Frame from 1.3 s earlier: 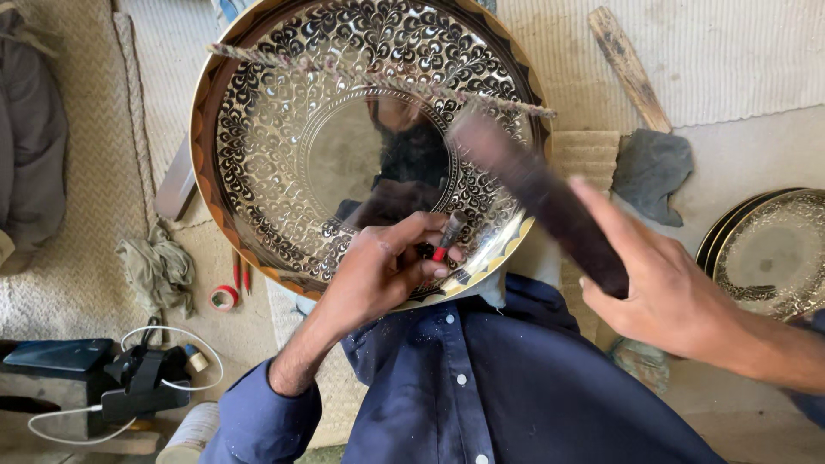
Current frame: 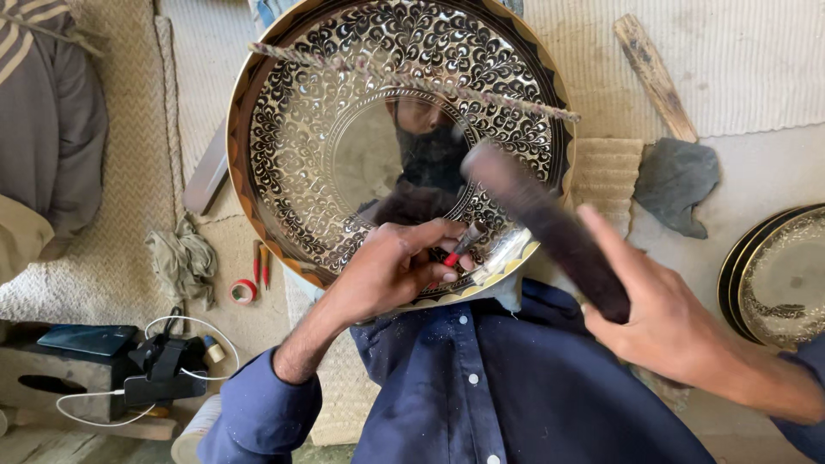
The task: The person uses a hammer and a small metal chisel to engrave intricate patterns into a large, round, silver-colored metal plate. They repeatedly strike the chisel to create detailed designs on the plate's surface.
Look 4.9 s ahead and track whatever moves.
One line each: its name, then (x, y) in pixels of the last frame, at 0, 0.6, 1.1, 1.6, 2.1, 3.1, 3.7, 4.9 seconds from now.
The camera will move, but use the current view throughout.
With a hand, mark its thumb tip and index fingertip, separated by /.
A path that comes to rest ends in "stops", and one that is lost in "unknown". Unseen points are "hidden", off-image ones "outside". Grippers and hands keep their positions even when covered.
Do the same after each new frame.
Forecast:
dark wooden mallet stick: (552, 229) (526, 247) (535, 242) (570, 219) (568, 222) (520, 259) (516, 264) (515, 264)
small metal chisel with red band: (459, 250) (454, 249) (450, 251) (448, 252) (449, 251) (438, 257) (438, 260) (426, 257)
left hand: (453, 272)/(473, 230) (445, 273)/(466, 226) (440, 273)/(462, 233) (436, 273)/(466, 231) (431, 274)/(459, 236) (420, 274)/(453, 242) (421, 279)/(451, 242) (410, 276)/(440, 244)
right hand: (584, 311)/(592, 208) (587, 326)/(558, 231) (580, 317)/(573, 219) (573, 309)/(603, 206) (563, 313)/(599, 216) (545, 332)/(561, 241) (543, 332)/(552, 258) (529, 340)/(546, 246)

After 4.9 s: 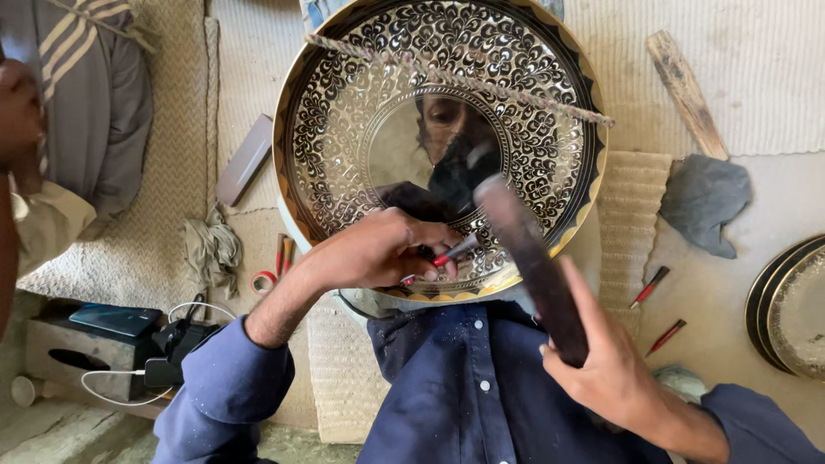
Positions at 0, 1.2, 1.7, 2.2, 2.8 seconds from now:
dark wooden mallet stick: (535, 271) (562, 260) (551, 264) (519, 286) (561, 270)
left hand: (433, 272)/(464, 243) (425, 275)/(454, 247) (422, 274)/(448, 249) (424, 274)/(436, 258) (424, 278)/(438, 268)
right hand: (545, 348)/(568, 254) (544, 343)/(589, 250) (540, 346)/(577, 253) (548, 359)/(550, 274) (550, 351)/(590, 264)

